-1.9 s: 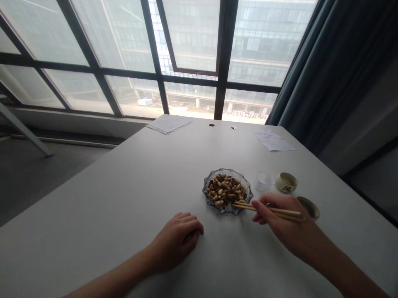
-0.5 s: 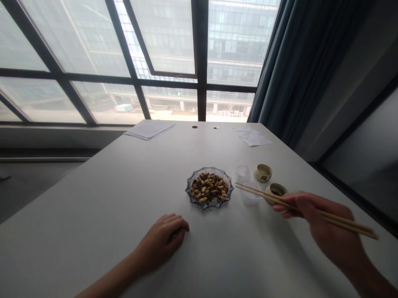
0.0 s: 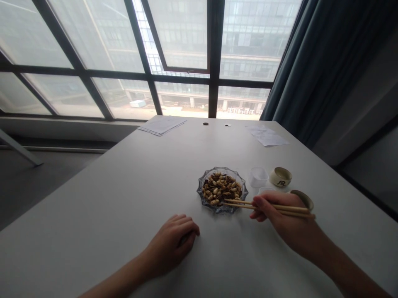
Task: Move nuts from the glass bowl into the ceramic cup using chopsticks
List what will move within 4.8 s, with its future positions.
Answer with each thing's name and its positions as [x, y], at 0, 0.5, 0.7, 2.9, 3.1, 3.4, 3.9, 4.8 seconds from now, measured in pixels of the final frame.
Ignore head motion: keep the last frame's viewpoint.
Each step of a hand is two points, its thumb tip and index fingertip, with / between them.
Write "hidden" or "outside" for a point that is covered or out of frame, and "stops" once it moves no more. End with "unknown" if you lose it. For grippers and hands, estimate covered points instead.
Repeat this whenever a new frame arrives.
pair of wooden chopsticks: [269, 208] [264, 208] [263, 211] hidden hidden [313, 208] [263, 198] [261, 197]
left hand: [191, 234]/[198, 240] [194, 233]/[199, 239] [193, 233]/[198, 239] [196, 232]/[201, 238] [197, 232]/[201, 238] [195, 233]/[200, 239] [193, 233]/[199, 239] [197, 228]/[201, 236]
right hand: [252, 198]/[251, 214] [249, 196]/[247, 207] [248, 201]/[248, 215] unknown

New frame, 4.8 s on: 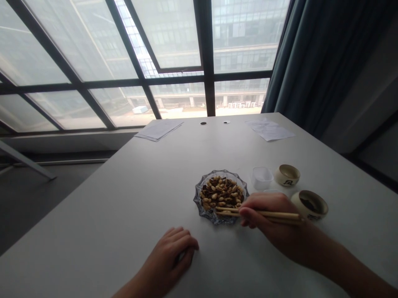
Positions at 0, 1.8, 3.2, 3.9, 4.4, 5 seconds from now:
pair of wooden chopsticks: [260, 214] hidden outside [244, 194] [257, 189] [244, 197]
left hand: [192, 247]/[197, 256] [191, 252]/[197, 259] [189, 256]/[195, 263] [186, 252]/[193, 259] [190, 246]/[195, 254] [191, 245]/[195, 254]

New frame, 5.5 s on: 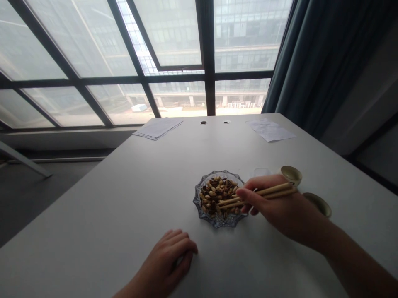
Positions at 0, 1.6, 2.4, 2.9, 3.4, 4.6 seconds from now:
pair of wooden chopsticks: [257, 197] hidden [269, 194] [264, 197] [266, 195] hidden

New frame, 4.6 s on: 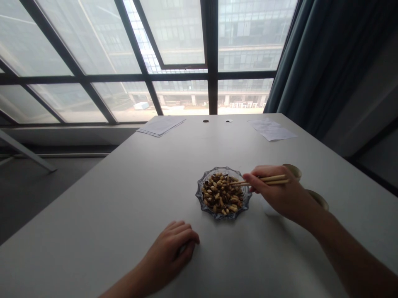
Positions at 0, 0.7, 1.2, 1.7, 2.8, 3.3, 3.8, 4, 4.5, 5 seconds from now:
pair of wooden chopsticks: hidden [263, 179] [256, 182] [257, 181] [257, 181] [258, 180] [258, 181] [258, 181] [257, 182] [255, 186]

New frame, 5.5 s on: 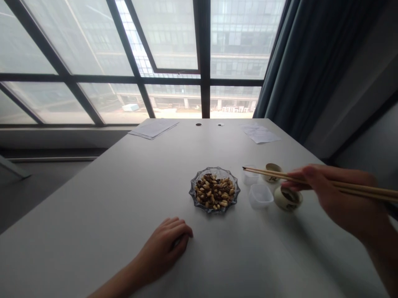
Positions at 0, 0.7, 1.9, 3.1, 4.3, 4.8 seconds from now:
pair of wooden chopsticks: [320, 182] outside [241, 175] [239, 176] [232, 181] [234, 181]
right hand: [299, 168]/[292, 174] [378, 221]/[363, 220] [229, 170]/[232, 181] [228, 170]/[231, 182] [221, 175]/[226, 189] [224, 175]/[227, 189]

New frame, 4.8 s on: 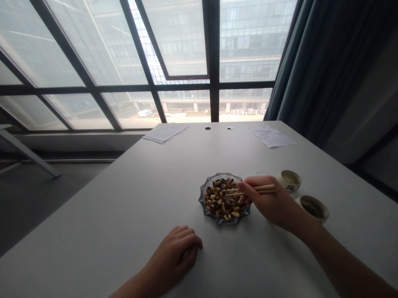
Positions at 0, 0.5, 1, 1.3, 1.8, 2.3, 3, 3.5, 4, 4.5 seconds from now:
pair of wooden chopsticks: [250, 191] [252, 191] [253, 193] [250, 192] [249, 193] [247, 194] [250, 197] [249, 197] [306, 193] outside
left hand: [195, 246]/[201, 253] [194, 246]/[201, 253] [194, 246]/[201, 254] [195, 247]/[201, 254] [194, 247]/[201, 254] [194, 247]/[201, 253] [194, 247]/[201, 254] [194, 248]/[201, 254] [194, 250]/[200, 257] [196, 254]/[202, 261]
right hand: [238, 184]/[241, 199] [237, 186]/[243, 201] [238, 187]/[242, 203] [235, 188]/[239, 202] [235, 187]/[243, 203] [232, 189]/[236, 203] [236, 192]/[240, 208] [234, 194]/[240, 208] [286, 180]/[279, 189] outside

